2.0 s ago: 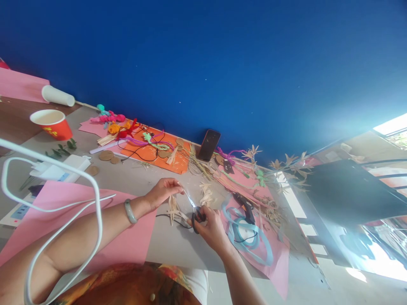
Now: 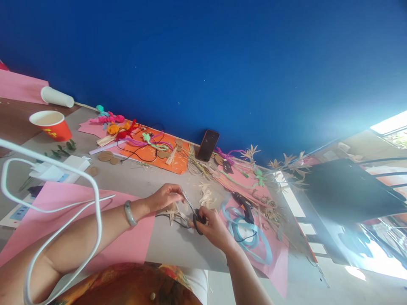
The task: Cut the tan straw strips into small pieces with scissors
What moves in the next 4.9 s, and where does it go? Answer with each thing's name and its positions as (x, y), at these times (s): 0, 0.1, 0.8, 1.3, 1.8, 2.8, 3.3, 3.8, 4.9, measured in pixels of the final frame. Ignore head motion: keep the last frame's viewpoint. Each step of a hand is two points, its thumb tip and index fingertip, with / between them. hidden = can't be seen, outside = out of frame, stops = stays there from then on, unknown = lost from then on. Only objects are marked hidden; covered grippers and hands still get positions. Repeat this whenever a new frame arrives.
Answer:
black-handled scissors: (195, 211) (195, 211) (201, 213) (195, 210) (194, 210) (201, 192) (196, 196) (198, 208) (193, 211)
tan straw strip: (182, 195) (182, 195) (182, 190) (183, 192) (182, 191) (187, 202) (188, 200) (184, 194) (183, 194)
left hand: (183, 197)/(185, 201) (183, 198)/(185, 201) (183, 191)/(181, 192) (183, 192)/(180, 192) (184, 191)/(182, 193) (187, 200)/(187, 199) stops
right hand: (192, 220)/(203, 224) (192, 219)/(204, 224) (197, 220)/(206, 223) (194, 221)/(201, 223) (193, 219)/(202, 223) (190, 204)/(195, 206) (189, 202)/(195, 205) (194, 217)/(204, 218) (192, 220)/(204, 223)

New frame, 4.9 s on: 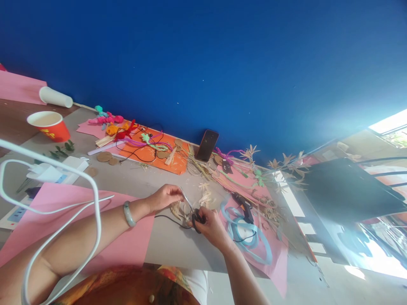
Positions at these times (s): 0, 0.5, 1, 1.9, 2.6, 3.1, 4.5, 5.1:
left hand: (186, 198)/(185, 200) (186, 197)/(184, 200) (184, 192)/(182, 194) (183, 193)/(180, 192) (184, 193)/(180, 192) (185, 194)/(182, 196) (187, 201)/(186, 203) (187, 201)/(185, 203)

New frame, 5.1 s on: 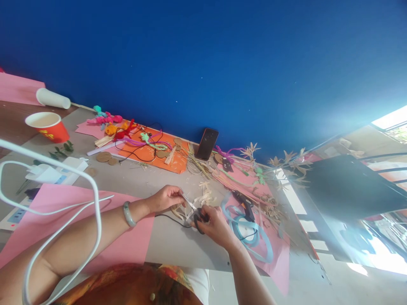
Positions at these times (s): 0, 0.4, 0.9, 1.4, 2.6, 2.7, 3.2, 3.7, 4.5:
black-handled scissors: (196, 211) (197, 211) (204, 208) (199, 205) (187, 225) (204, 213) (217, 201) (202, 197) (211, 191)
tan straw strip: (184, 198) (185, 199) (174, 197) hidden hidden hidden hidden hidden hidden
left hand: (187, 200)/(185, 202) (188, 200)/(186, 202) (183, 200)/(179, 204) (180, 201)/(187, 200) (179, 199)/(183, 201) (179, 199)/(183, 202) (182, 209)/(187, 210) (182, 208)/(187, 209) (182, 218)/(189, 217)
right hand: (197, 221)/(207, 222) (197, 219)/(208, 223) (201, 215)/(207, 221) (197, 215)/(202, 218) (196, 218)/(195, 222) (209, 213)/(209, 215) (217, 209)/(220, 209) (209, 200)/(209, 200) (214, 196)/(217, 196)

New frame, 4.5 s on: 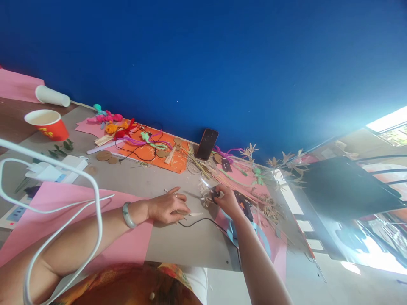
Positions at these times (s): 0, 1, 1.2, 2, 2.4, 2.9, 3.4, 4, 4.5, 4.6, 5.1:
black-handled scissors: (211, 191) (198, 189) (199, 189) (208, 189) (210, 191) (222, 189) (221, 184) (209, 182) (212, 189) (214, 190) (207, 195)
left hand: (182, 217)/(190, 216) (186, 195)/(183, 196) (185, 191)/(183, 194) (185, 191)/(182, 193) (183, 188)/(181, 191) (186, 197)/(184, 198) (187, 202)/(185, 203) stops
right hand: (214, 196)/(216, 196) (187, 198)/(195, 200) (188, 199)/(196, 201) (198, 196)/(204, 198) (199, 198)/(205, 200) (209, 192)/(212, 194) (208, 188)/(212, 189) (198, 189)/(203, 190) (200, 197)/(204, 198) (202, 197)/(206, 199) (194, 200)/(199, 204)

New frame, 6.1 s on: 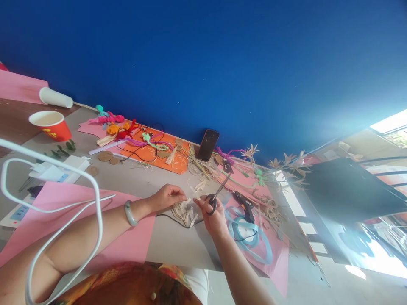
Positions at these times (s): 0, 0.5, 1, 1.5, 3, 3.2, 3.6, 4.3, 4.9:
black-handled scissors: (216, 196) (202, 194) (197, 202) (194, 206) (194, 205) (194, 205) (194, 205) (194, 204) (200, 201)
tan straw strip: (187, 199) (185, 196) (184, 191) (185, 190) (182, 185) stops
left hand: (187, 198)/(186, 200) (186, 194)/(184, 195) (185, 192)/(184, 194) (186, 193)/(184, 194) (183, 189)/(181, 189) stops
right hand: (200, 201)/(206, 204) (188, 202)/(195, 203) (192, 211)/(201, 211) (191, 216)/(204, 216) (192, 216)/(202, 214) (192, 215)/(202, 214) (191, 214)/(202, 215) (193, 211)/(203, 214) (196, 209)/(207, 212)

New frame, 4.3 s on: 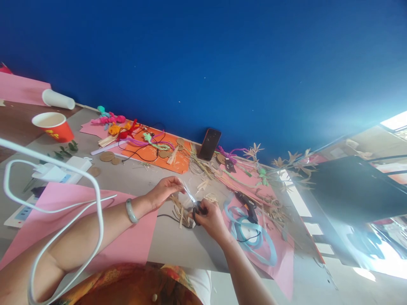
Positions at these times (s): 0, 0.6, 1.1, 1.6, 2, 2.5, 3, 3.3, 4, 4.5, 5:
black-handled scissors: (195, 204) (202, 202) (201, 202) (202, 202) (200, 205) (198, 205) (188, 173) (175, 164) (192, 172) (192, 189) (193, 198)
tan straw strip: hidden hidden hidden hidden hidden hidden hidden hidden (181, 175) (185, 187) (185, 189)
left hand: (184, 187)/(181, 187) (184, 187)/(181, 188) (180, 189)/(177, 190) (179, 187)/(174, 189) (182, 186)/(179, 186) (184, 190)/(182, 185) (182, 195)/(184, 195) (180, 193)/(183, 194) (180, 181)/(181, 185) (182, 183)/(182, 188) (183, 187)/(184, 189)
right hand: (195, 211)/(204, 214) (197, 209)/(209, 212) (196, 211)/(209, 213) (197, 211)/(209, 214) (197, 214)/(206, 216) (194, 214)/(204, 216) (189, 180)/(190, 180) (177, 168)/(177, 165) (184, 176)/(189, 176) (188, 194)/(194, 191) (192, 206)/(201, 206)

